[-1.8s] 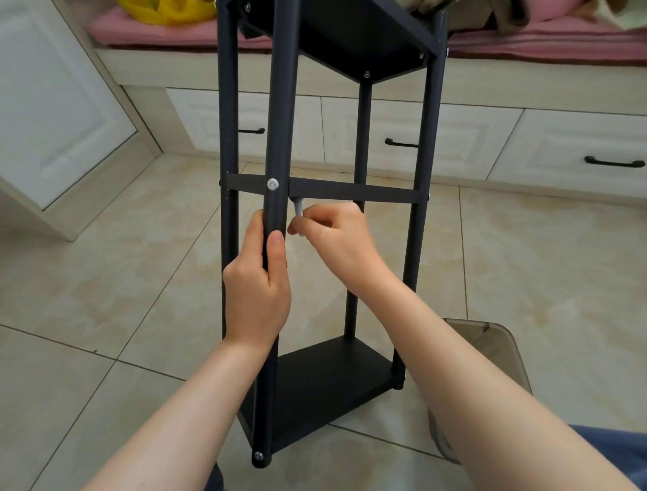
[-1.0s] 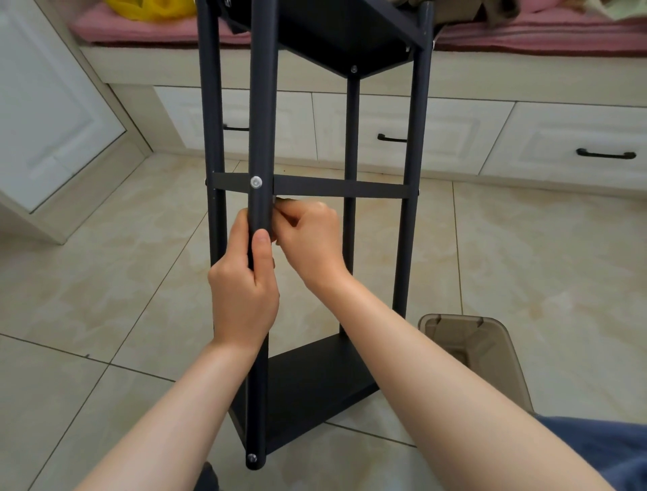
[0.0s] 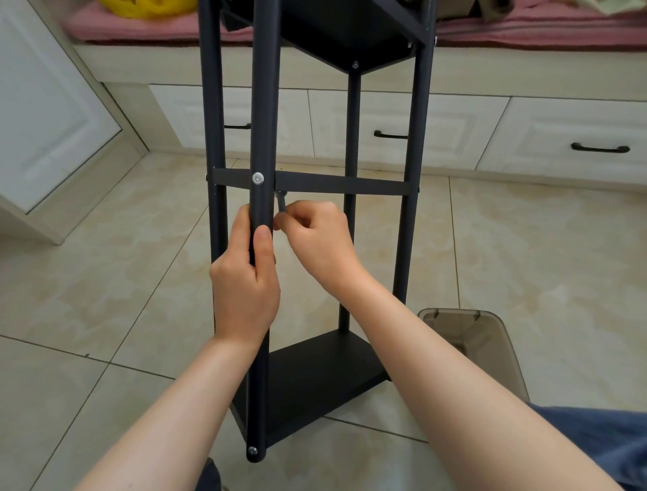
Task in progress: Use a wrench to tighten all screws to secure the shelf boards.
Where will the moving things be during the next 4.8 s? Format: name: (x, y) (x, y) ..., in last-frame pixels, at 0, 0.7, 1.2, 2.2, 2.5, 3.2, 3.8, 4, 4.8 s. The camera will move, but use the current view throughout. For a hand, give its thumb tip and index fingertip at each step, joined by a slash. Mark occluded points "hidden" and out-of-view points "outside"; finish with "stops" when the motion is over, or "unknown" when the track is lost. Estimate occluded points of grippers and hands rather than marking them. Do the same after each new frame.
black three-tier storage rack: (311, 183) (309, 184) (309, 185) (305, 209) (306, 224) (294, 229) (293, 249) (297, 249) (305, 246)
small silver wrench: (282, 203) (271, 201) (269, 198) (423, 188) (437, 198) (418, 186) (391, 129) (376, 106) (273, 78)
left hand: (254, 225)/(250, 197) (250, 228)/(248, 204) (245, 227)/(246, 203) (265, 282)/(240, 261) (261, 306)/(239, 294) (203, 274)/(195, 301) (196, 276)/(196, 294) (202, 275)/(203, 287) (254, 292)/(239, 262)
right hand: (281, 214)/(271, 229) (270, 204)/(260, 222) (264, 202)/(255, 206) (422, 202)/(411, 212) (434, 219)/(433, 213) (412, 204)/(403, 216) (384, 160)/(368, 174) (367, 142)/(348, 161) (275, 120)/(256, 143)

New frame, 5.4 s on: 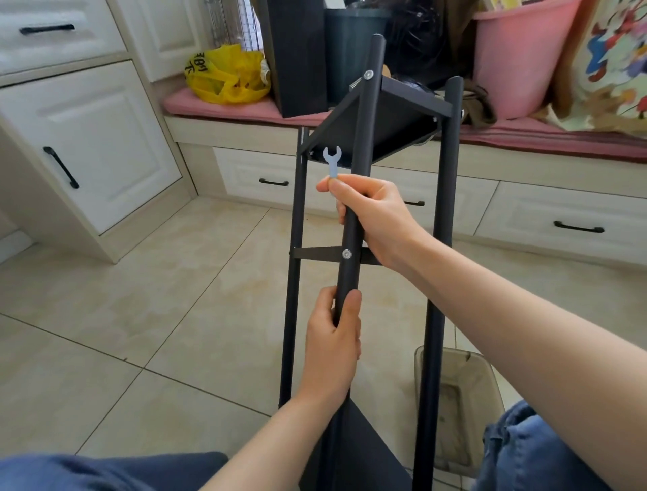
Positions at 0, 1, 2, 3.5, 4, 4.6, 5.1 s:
black three-tier storage rack: (354, 255) (365, 268) (367, 270) (367, 269) (365, 268) (368, 270) (369, 270)
small silver wrench: (333, 166) (352, 210) (346, 283) (339, 278) (332, 275) (343, 280) (337, 280)
left hand: (355, 290)/(359, 298) (348, 295)/(352, 303) (327, 297)/(334, 309) (319, 293)/(332, 315) stops
right hand: (328, 182)/(314, 190) (349, 223)/(341, 229) (345, 290)/(335, 295) (336, 281)/(330, 297) (329, 278)/(321, 294) (341, 288)/(337, 303) (336, 284)/(333, 304)

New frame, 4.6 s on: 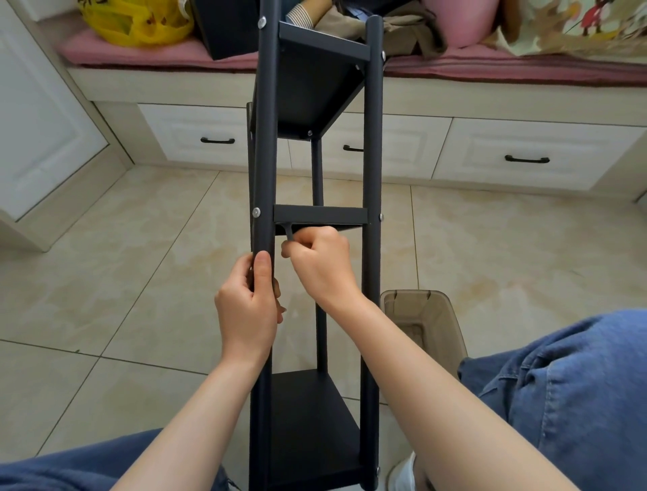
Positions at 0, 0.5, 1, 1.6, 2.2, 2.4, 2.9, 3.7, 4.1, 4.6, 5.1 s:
black three-tier storage rack: (311, 217) (313, 217) (318, 218) (316, 219) (317, 221) (316, 219) (315, 220) (316, 221) (296, 223) (299, 227) (299, 235)
small silver wrench: (289, 233) (282, 233) (282, 232) (293, 236) (287, 233) (288, 232) (278, 232) (320, 243) (362, 193) (354, 179) (333, 152)
left hand: (258, 250)/(274, 278) (259, 252)/(276, 273) (263, 253)/(279, 275) (261, 254)/(277, 279) (261, 255)/(277, 278) (264, 255)/(279, 279) (260, 255)/(278, 272) (267, 255)/(276, 283) (265, 264)/(263, 276) (265, 271)/(263, 281) (251, 280)/(252, 299)
right hand: (287, 241)/(286, 258) (282, 238)/(280, 259) (280, 237)/(272, 255) (291, 244)/(287, 265) (290, 240)/(286, 263) (288, 238)/(282, 264) (278, 237)/(272, 255) (315, 255)/(308, 271) (360, 212)/(359, 222) (350, 196)/(341, 202) (325, 172)/(315, 183)

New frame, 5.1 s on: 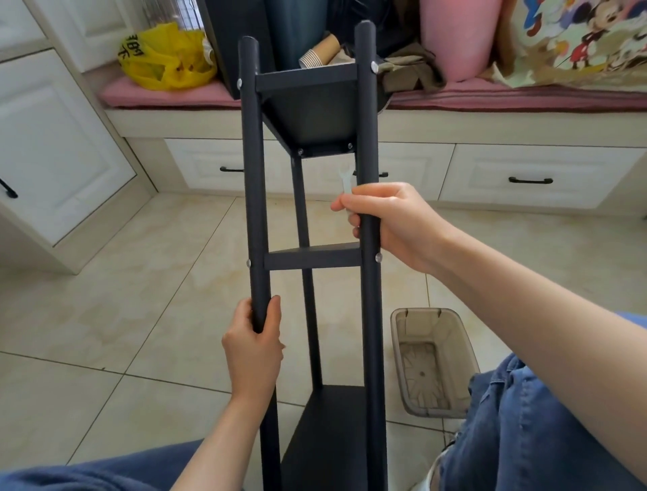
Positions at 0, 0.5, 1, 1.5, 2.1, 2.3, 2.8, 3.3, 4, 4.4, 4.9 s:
black three-tier storage rack: (317, 256) (317, 249) (311, 253) (307, 250) (312, 242) (308, 237) (305, 237) (304, 237) (315, 237) stops
small silver wrench: (347, 184) (331, 172) (314, 187) (299, 180) (335, 188) (349, 239) (312, 257) (307, 250) (299, 248) (292, 250) (302, 254)
left hand: (274, 297)/(274, 315) (261, 288)/(264, 306) (254, 291)/(255, 307) (341, 298)/(329, 297) (313, 293)/(314, 311) (307, 288)/(305, 290) (303, 287)/(298, 282) (303, 288)/(298, 283) (294, 286)/(296, 294) (289, 285)/(288, 294) (289, 285)/(292, 297)
right hand: (340, 202)/(332, 211) (326, 198)/(316, 205) (307, 207)/(304, 219) (291, 200)/(282, 207) (328, 201)/(325, 206) (341, 248)/(334, 251) (310, 269)/(301, 276) (306, 257)/(298, 267) (294, 254)/(287, 259) (288, 255)/(281, 263) (301, 262)/(294, 274)

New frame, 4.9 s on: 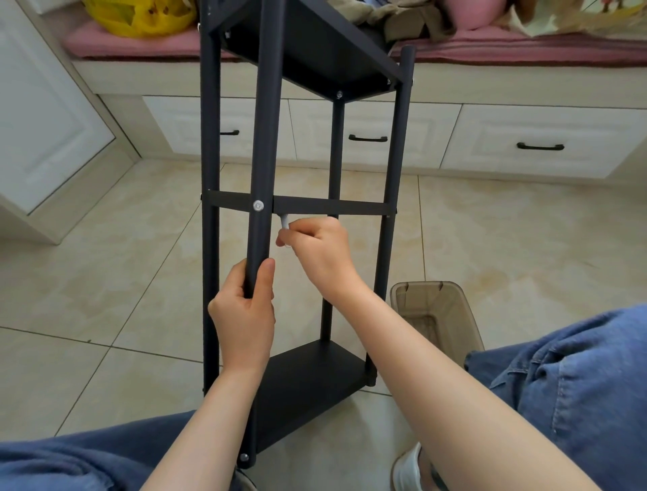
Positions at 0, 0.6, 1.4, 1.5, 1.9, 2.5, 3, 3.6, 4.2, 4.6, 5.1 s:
black three-tier storage rack: (299, 206) (297, 206) (296, 206) (297, 206) (299, 206) (301, 206) (303, 205) (301, 204) (311, 208) stops
small silver wrench: (285, 223) (277, 220) (271, 218) (275, 219) (282, 226) (284, 222) (281, 219) (288, 227) (414, 323) (427, 341) (413, 361)
left hand: (267, 259)/(273, 272) (269, 259)/(274, 272) (262, 258)/(269, 272) (264, 259)/(271, 272) (265, 261)/(273, 274) (265, 260)/(274, 276) (264, 258)/(275, 274) (262, 256)/(274, 279) (275, 260)/(285, 284) (276, 263)/(284, 285) (271, 271)/(278, 291)
right hand: (285, 232)/(275, 246) (284, 223)/(278, 243) (271, 222)/(263, 229) (276, 226)/(267, 231) (286, 236)/(277, 251) (288, 229)/(281, 241) (278, 223)/(272, 230) (283, 237)/(279, 244) (414, 319)/(410, 330) (432, 354)/(430, 358) (430, 352)/(433, 357)

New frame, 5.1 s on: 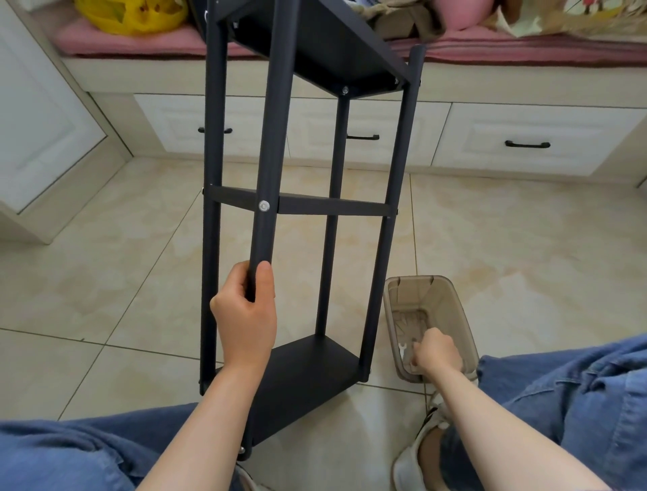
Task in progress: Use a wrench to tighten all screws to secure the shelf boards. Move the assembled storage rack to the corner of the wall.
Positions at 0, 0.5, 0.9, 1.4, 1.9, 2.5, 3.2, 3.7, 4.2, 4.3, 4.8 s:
black three-tier storage rack: (300, 205) (293, 209) (295, 218) (309, 213) (296, 190) (288, 107) outside hidden hidden hidden hidden
left hand: (265, 263)/(272, 283) (255, 273)/(262, 290) (247, 281)/(244, 300) (234, 174)/(212, 197) (201, 121)/(200, 137) (205, 43)/(205, 66) outside unknown
right hand: (421, 344)/(424, 349) (394, 202)/(402, 205) (396, 173)/(396, 175) (404, 178)/(403, 178) (383, 146)/(385, 145) (362, 34)/(363, 36) outside unknown

